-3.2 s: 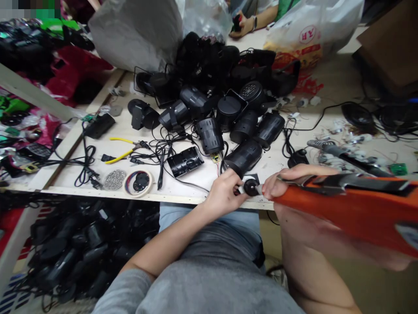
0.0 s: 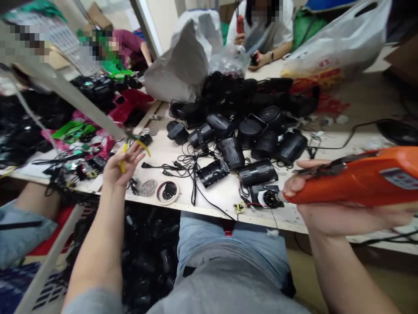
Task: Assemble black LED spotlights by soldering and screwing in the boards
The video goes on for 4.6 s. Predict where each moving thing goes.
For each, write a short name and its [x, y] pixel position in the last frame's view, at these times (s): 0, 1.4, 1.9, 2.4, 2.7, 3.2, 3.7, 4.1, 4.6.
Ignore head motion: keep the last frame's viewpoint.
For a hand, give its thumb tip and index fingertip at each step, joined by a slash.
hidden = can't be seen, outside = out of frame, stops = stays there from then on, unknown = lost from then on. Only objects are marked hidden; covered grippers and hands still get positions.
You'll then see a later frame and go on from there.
orange electric screwdriver: [356, 181] [348, 178] [355, 177] [362, 177] [366, 179] [364, 174] [378, 170] [378, 172] [381, 173]
yellow-handled pliers: [131, 148] [240, 204] [248, 202] [255, 201] [254, 202] [250, 199] [252, 203] [256, 200] [256, 197]
left hand: [133, 149]/[135, 158] [228, 217]/[230, 208] [237, 210]/[238, 204] [241, 206]/[243, 205] [240, 206]/[250, 187] [238, 205]/[245, 190] [236, 207]/[246, 190] [246, 208]/[251, 183] [241, 205]/[250, 187]
right hand: outside/[339, 161] outside/[317, 163] outside/[318, 161] outside/[314, 164] outside/[310, 162] outside/[311, 164] outside/[316, 158] outside/[319, 161] outside/[318, 161]

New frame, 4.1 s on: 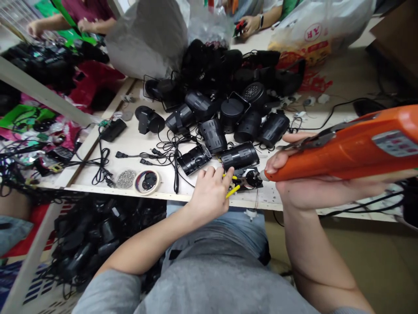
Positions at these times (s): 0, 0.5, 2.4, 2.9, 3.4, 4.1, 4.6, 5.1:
orange electric screwdriver: [345, 150] [347, 150] hidden hidden hidden [355, 147] [356, 159] [357, 167]
yellow-handled pliers: [234, 185] [234, 182] [233, 183] [127, 150] [129, 143] stops
round black patterned disc: [252, 178] [252, 178] [252, 178] [252, 178] [252, 178] [247, 178] [228, 175] [207, 175]
left hand: [225, 193]/[231, 168] [221, 190]/[230, 172] [223, 191]/[228, 172] [130, 161]/[129, 145] [231, 178]/[224, 157] [256, 188]/[248, 173] [238, 182]/[229, 165] [210, 178]/[205, 164]

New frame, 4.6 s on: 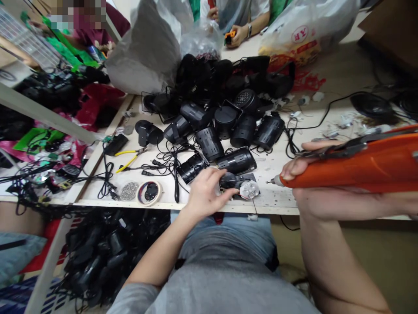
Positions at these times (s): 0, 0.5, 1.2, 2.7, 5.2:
orange electric screwdriver: [346, 162] [352, 168] [387, 179] hidden [361, 185]
black plate with white LED board: [243, 186] [243, 186] [238, 185] [249, 190] [253, 189]
round black patterned disc: [227, 181] [207, 182] stops
left hand: [236, 189]/[227, 172] [210, 186]/[204, 171] [281, 191]/[273, 193] [251, 197]/[242, 192] [256, 200]/[254, 183]

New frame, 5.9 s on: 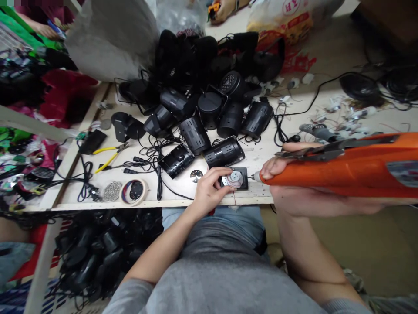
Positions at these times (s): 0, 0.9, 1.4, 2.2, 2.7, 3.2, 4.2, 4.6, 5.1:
orange electric screwdriver: [343, 167] [317, 152] [318, 157] [306, 155] [312, 143] [296, 149] [263, 162] [266, 157] [290, 162]
left hand: [238, 186]/[233, 174] [236, 186]/[234, 170] [237, 186]/[232, 168] [237, 185]/[234, 169] [237, 187]/[233, 167] [231, 177]/[226, 181] [233, 182]/[225, 188] [229, 181]/[224, 185] [228, 178]/[228, 179]
right hand: [412, 206]/[293, 147] [347, 174]/[278, 143] [373, 191]/[275, 143] [352, 185]/[267, 144] [374, 173]/[282, 135] unknown

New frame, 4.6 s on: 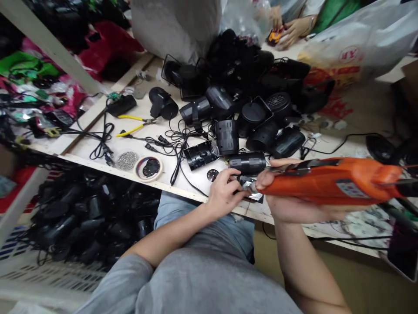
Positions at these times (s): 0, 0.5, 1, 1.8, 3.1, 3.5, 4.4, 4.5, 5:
orange electric screwdriver: [327, 182] [365, 195] [394, 197] [374, 178] hidden [354, 158] [394, 132] stops
small round silver motor: [250, 187] [254, 188] [256, 188] [257, 189] [258, 189] [257, 188] [390, 177] hidden hidden
small silver motor with red wire: hidden hidden hidden [246, 216] [246, 216] [246, 216] [246, 216] [246, 216] [235, 218]
left hand: [248, 190]/[241, 192] [251, 187]/[248, 188] [249, 186]/[249, 187] [248, 186]/[244, 186] [252, 189]/[248, 191] stops
right hand: [382, 214]/[275, 164] outside/[309, 162] outside/[322, 164] outside/[328, 162] unknown

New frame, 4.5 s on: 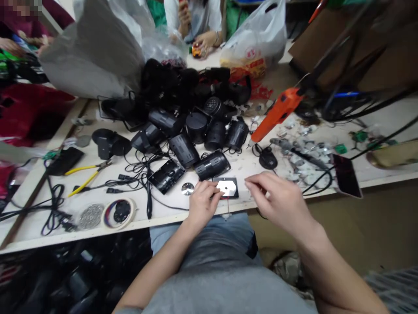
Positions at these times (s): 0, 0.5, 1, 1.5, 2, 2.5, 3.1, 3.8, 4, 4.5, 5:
orange electric screwdriver: [276, 115] [276, 115] [276, 115] [276, 115] [276, 115] [276, 115] [276, 115] [283, 128] [291, 167] [284, 175] [295, 142]
small silver motor with red wire: [227, 217] [223, 222] [240, 189] [229, 186] [226, 187] [224, 188] [222, 189] stops
left hand: [222, 191]/[221, 194] [222, 192]/[220, 194] [222, 192]/[221, 194] [222, 192]/[220, 195] [218, 204]/[217, 210] [224, 208]/[221, 210] [217, 203]/[219, 204] [218, 198]/[217, 198] [221, 198]/[220, 199] [222, 199]/[224, 200] [220, 192]/[214, 197]
right hand: [251, 188]/[246, 191] [219, 220]/[216, 220] [239, 190]/[236, 183] [230, 188]/[228, 182] [226, 190]/[225, 182] [222, 191]/[223, 184] [222, 193]/[219, 186] [250, 140]/[265, 124] [278, 166]/[275, 149] [263, 186]/[259, 166] [334, 165]/[270, 135]

